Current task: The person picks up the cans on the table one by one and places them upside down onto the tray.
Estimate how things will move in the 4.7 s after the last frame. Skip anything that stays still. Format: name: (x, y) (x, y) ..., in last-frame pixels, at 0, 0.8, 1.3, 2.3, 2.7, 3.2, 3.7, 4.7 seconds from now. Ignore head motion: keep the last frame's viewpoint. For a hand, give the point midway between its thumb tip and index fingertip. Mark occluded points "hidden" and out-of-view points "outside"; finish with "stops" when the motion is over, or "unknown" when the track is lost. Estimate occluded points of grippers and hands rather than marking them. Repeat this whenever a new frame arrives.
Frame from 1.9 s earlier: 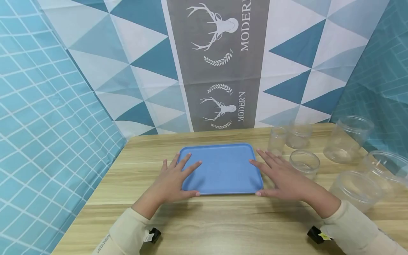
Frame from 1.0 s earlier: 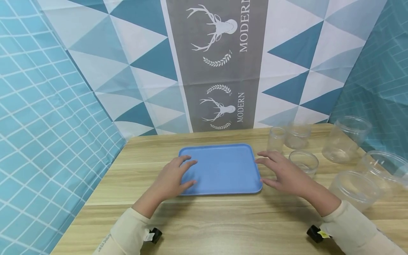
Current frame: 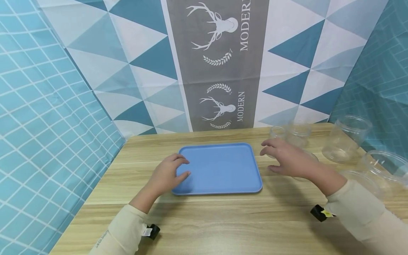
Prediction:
tall narrow clear plastic can: (276, 137) (276, 137) (276, 137) (276, 137) (272, 141) (272, 142) (270, 143) (263, 147)
left hand: (185, 170) (187, 167) (194, 165) (211, 165) (217, 164) (227, 160) (229, 156) (230, 151)
right hand: (264, 163) (271, 144) (274, 135) (271, 134) (268, 135) (268, 137) (268, 140) (263, 143)

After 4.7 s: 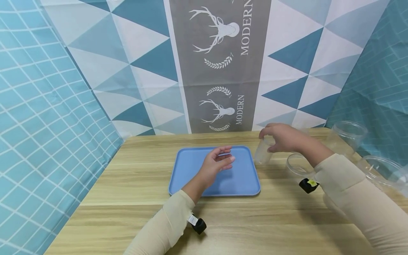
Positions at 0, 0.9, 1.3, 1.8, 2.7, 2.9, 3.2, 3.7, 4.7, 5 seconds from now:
tall narrow clear plastic can: (265, 149) (264, 150) (262, 150) (265, 152) (253, 159) (249, 161) (244, 163) (238, 162) (225, 160) (220, 158)
left hand: (230, 153) (231, 156) (230, 157) (230, 158) (226, 161) (225, 162) (224, 163) (219, 164) (204, 161) (199, 159)
right hand: (262, 146) (264, 146) (264, 146) (269, 148) (264, 156) (260, 158) (255, 159) (247, 159) stops

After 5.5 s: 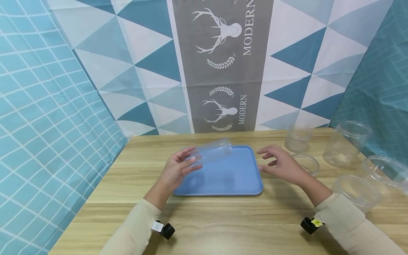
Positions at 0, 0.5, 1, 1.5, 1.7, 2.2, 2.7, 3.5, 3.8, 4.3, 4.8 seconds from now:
tall narrow clear plastic can: (211, 152) (197, 149) (188, 149) (182, 150) (182, 150) (181, 150) (182, 151) (184, 151) stops
left hand: (191, 153) (177, 152) (168, 151) (165, 149) (165, 149) (165, 148) (166, 147) (174, 143) (176, 142) (180, 140) (182, 138)
right hand: (256, 161) (260, 162) (259, 165) (258, 164) (257, 164) (255, 169) (255, 171) stops

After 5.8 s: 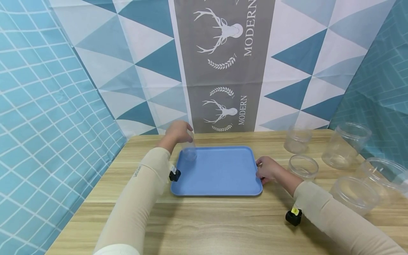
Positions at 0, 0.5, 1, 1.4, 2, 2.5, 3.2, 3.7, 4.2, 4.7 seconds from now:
left hand: (188, 136) (188, 136) (187, 133) (186, 132) (197, 141) (206, 147) (217, 159) (223, 163) (225, 163) (231, 162)
right hand: (256, 173) (255, 173) (255, 173) (255, 173) (255, 174) (256, 171) (264, 170) (274, 174) (295, 173) (316, 174)

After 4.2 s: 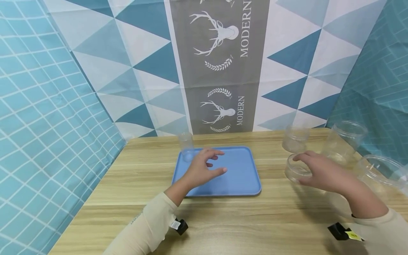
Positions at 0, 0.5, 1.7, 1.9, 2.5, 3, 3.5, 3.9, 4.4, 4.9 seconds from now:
medium wide clear plastic can: (346, 198) (346, 198) (348, 195) (348, 195) (346, 195) (338, 192) (326, 190) (317, 186) (304, 187) (295, 178)
left hand: (223, 163) (229, 162) (243, 161) (246, 161) (252, 161) (254, 162) (255, 162) (253, 162) (252, 162) (251, 159)
right hand: (292, 172) (313, 172) (341, 187) (342, 188) (341, 189) (335, 186) (325, 185) (317, 183) (305, 180) (298, 173)

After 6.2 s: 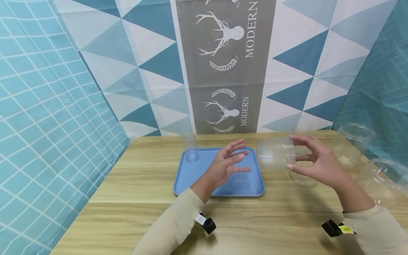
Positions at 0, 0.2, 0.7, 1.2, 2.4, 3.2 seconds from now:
medium wide clear plastic can: (276, 154) (274, 153) (259, 158) (249, 160) (234, 159) (209, 156)
left hand: (242, 148) (241, 148) (238, 152) (233, 155) (219, 152) (194, 149)
right hand: (289, 153) (287, 152) (270, 157) (259, 160) (263, 156) (261, 175)

